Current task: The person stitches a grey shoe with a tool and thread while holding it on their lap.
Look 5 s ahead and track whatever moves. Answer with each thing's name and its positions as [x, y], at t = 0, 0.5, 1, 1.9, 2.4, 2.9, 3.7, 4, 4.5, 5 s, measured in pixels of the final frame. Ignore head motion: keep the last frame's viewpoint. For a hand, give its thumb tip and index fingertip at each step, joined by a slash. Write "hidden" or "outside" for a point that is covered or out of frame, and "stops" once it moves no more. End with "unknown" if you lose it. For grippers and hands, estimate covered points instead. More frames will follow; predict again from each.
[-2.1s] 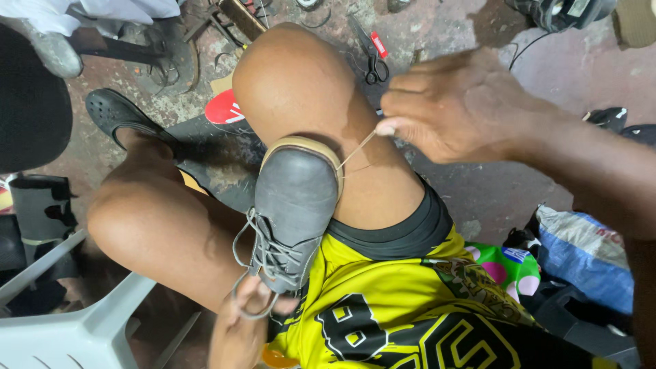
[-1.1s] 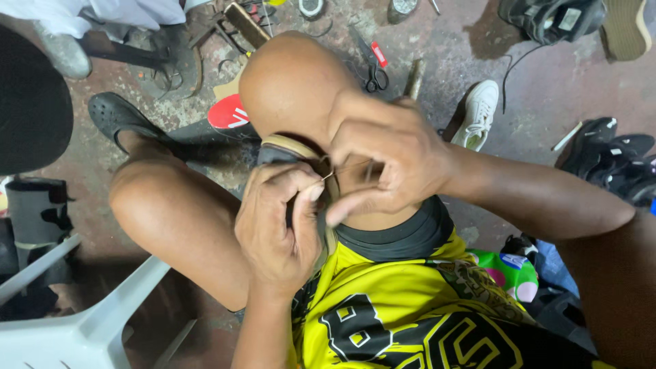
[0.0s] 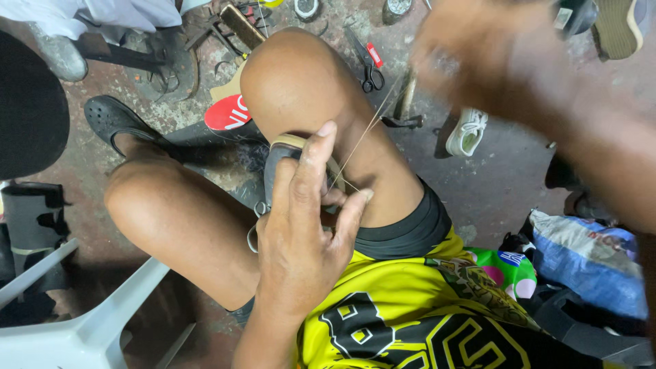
grey lace-up shoe: [287, 184] [283, 186] [303, 183] [307, 188] [292, 211] [288, 213] [291, 194] [302, 184] [292, 208] [287, 210]
wooden-handled stitching awl: hidden hidden [381, 160] [367, 101] [342, 118] [329, 123] [326, 109] [342, 113] [317, 154] [291, 157]
tan stitching thread: [361, 140] [347, 168] [332, 165] [288, 265] [280, 269] [288, 283] [273, 283] [276, 279] [270, 279] [262, 278]
left hand: [367, 196]/[323, 128] [361, 193]/[308, 124] [351, 181]/[277, 101] [281, 281]/[278, 290] [268, 289]/[267, 279] [269, 317]/[275, 344] [273, 326]/[272, 319] [319, 251]/[311, 258] [308, 254]/[315, 251] [292, 247]/[297, 244]
right hand: [433, 59]/[446, 54] [441, 83]/[429, 79] [398, 158]/[385, 113] [327, 144]/[316, 98] [307, 169]/[287, 113] [302, 174]/[284, 126] [296, 158]/[282, 105] [309, 157]/[293, 103] [299, 208]/[272, 113] [279, 209]/[243, 126]

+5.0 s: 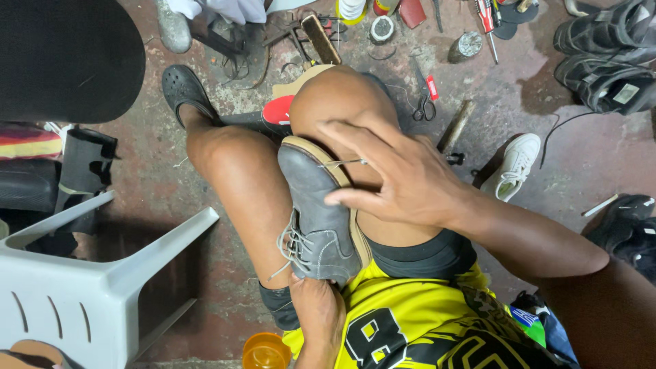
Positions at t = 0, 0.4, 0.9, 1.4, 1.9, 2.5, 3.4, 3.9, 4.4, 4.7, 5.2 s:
grey lace-up shoe: [320, 210] [318, 212] [323, 210] [324, 213] [323, 209] [317, 211] [332, 217] [341, 233] [341, 232] [341, 236] [343, 245]
wooden-handled stitching awl: [361, 161] [383, 155] [375, 123] [340, 123] [336, 92] [497, 115] [432, 166] [388, 200] [378, 196] [426, 203] [409, 198]
tan stitching thread: [280, 270] [273, 272] hidden hidden hidden [394, 123] [382, 182] [377, 200] stops
left hand: [315, 246]/[319, 244] [316, 260]/[311, 238] [329, 253]/[325, 237] [330, 262]/[323, 243] [321, 256]/[319, 241] [162, 281]/[132, 266] [367, 237]/[319, 136] [347, 202]/[347, 160] [348, 198]/[343, 157] [351, 207]/[348, 161] [362, 224]/[355, 176]
right hand: [335, 205]/[331, 125] [357, 165]/[367, 161] [355, 130]/[361, 150] [308, 132]/[328, 149] [315, 101]/[329, 121] [494, 73]/[491, 88] [503, 146]/[482, 123] [407, 209]/[383, 189] [414, 211]/[379, 186] [403, 205]/[380, 181] [376, 218]/[378, 190]

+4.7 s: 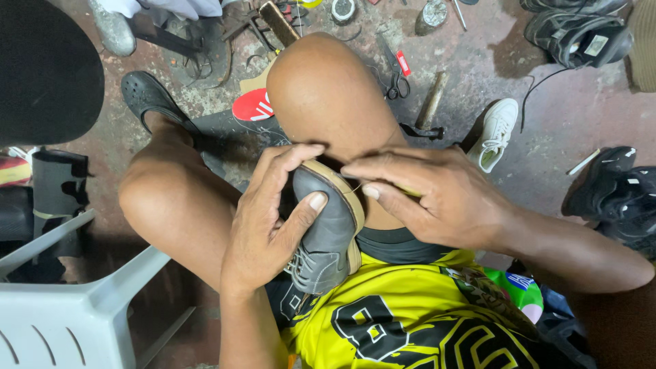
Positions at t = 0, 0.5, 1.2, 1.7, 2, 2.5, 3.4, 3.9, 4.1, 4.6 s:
grey lace-up shoe: [328, 228] [331, 237] [331, 234] [322, 241] [319, 241] [318, 236] [326, 229] [329, 233] stops
wooden-handled stitching awl: [400, 187] [383, 183] [367, 189] [364, 163] [345, 197] hidden hidden hidden [350, 187] [351, 191]
left hand: [323, 198]/[315, 152] [336, 215]/[324, 167] [341, 202]/[326, 169] [313, 213]/[308, 184] [302, 209]/[303, 184] [303, 202]/[304, 178] [328, 185]/[324, 162] [332, 196]/[326, 169] [329, 198]/[326, 171] [328, 201]/[327, 176]
right hand: [377, 192]/[350, 169] [351, 208]/[350, 178] [352, 196]/[347, 170] [380, 178]/[363, 166] [382, 205]/[354, 187] [373, 219]/[338, 187] [385, 217]/[351, 170] [411, 210]/[353, 180] [400, 203]/[358, 182] [387, 193]/[355, 184]

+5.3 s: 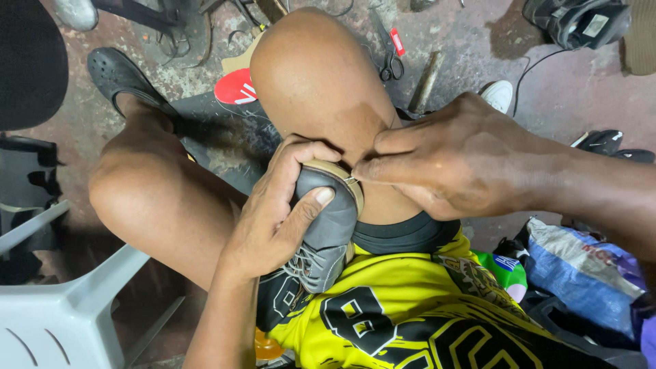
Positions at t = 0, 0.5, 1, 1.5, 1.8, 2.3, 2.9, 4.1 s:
grey lace-up shoe: [326, 225] [324, 224] [309, 226] [318, 212] [323, 216] [288, 240] [297, 221] [256, 215]
wooden-handled stitching awl: [354, 178] [348, 175] [367, 190] [398, 216] stops
tan stitching thread: [350, 180] [350, 180] [350, 180] [350, 180] [350, 180] [209, 333] [218, 303] hidden
left hand: [331, 189]/[331, 153] [329, 182]/[329, 150] [258, 191]/[276, 128] [247, 192]/[280, 143] [218, 224]/[243, 177] [214, 315]/[201, 318] [290, 329]/[275, 320] [266, 287]/[245, 285]
right hand: [402, 181]/[368, 169] [381, 182]/[367, 168] [357, 185]/[349, 141] [307, 286]/[297, 266] [321, 271]/[317, 253] [309, 262]/[320, 242] [302, 246]/[313, 228] [299, 216]/[296, 210]

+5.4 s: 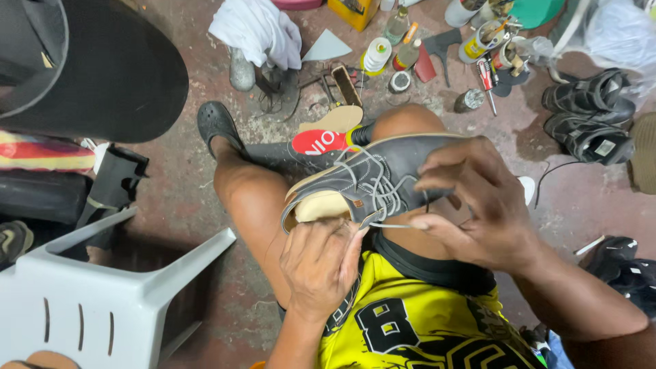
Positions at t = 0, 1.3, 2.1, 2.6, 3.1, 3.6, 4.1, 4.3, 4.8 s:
grey lace-up shoe: [374, 179] [368, 185] [387, 168] [387, 171] [378, 175] [374, 185] [372, 189] [365, 184] [346, 188]
tan stitching thread: hidden hidden [350, 281] [320, 251] [352, 289] [348, 282] [345, 277] [343, 274] [340, 278]
left hand: [362, 232]/[352, 229] [310, 245]/[308, 233] [335, 241]/[331, 236] [273, 273]/[283, 267] [342, 224]/[335, 225] [345, 226]/[341, 215] [356, 224]/[353, 204] [357, 218]/[357, 201] [335, 222]/[331, 196]
right hand: [407, 229]/[422, 193] [355, 223]/[369, 214] [353, 224]/[362, 216] [342, 234]/[347, 217] [348, 240]/[344, 224] [350, 250]/[344, 228] [429, 169]/[442, 154] [424, 159]/[433, 148] [398, 145]/[406, 137]

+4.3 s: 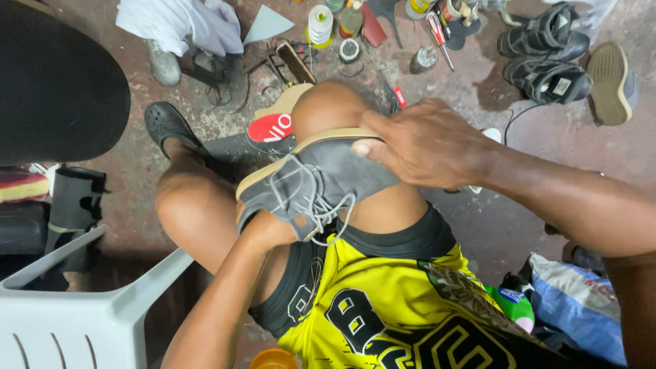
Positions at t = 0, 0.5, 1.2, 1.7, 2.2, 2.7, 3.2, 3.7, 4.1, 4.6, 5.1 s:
grey lace-up shoe: [318, 182] [300, 189] [309, 189] [314, 186] [315, 184] [311, 184] [317, 185] [312, 179] [314, 179] [316, 176] [323, 171]
wooden-handled stitching awl: hidden hidden [414, 169] [410, 158] [397, 156] [404, 160] [397, 162] [395, 164] [393, 166] [392, 169] [378, 161]
left hand: [322, 215]/[322, 196] [302, 222]/[295, 195] [299, 228]/[292, 200] [310, 218]/[299, 197] [314, 217]/[302, 193] [305, 217]/[298, 191] [311, 214]/[313, 173] [305, 213]/[302, 170] [312, 210]/[308, 169] [319, 209]/[307, 172] [317, 205]/[312, 171]
right hand: [360, 154]/[374, 137] [331, 143]/[345, 131] [415, 180]/[404, 170] [421, 174]/[407, 163] [417, 171]/[399, 159] [420, 180]/[404, 165] [418, 178]/[400, 164] [414, 180]/[399, 166] [415, 182]/[398, 167] [409, 180]/[398, 167] [396, 168]/[394, 158]

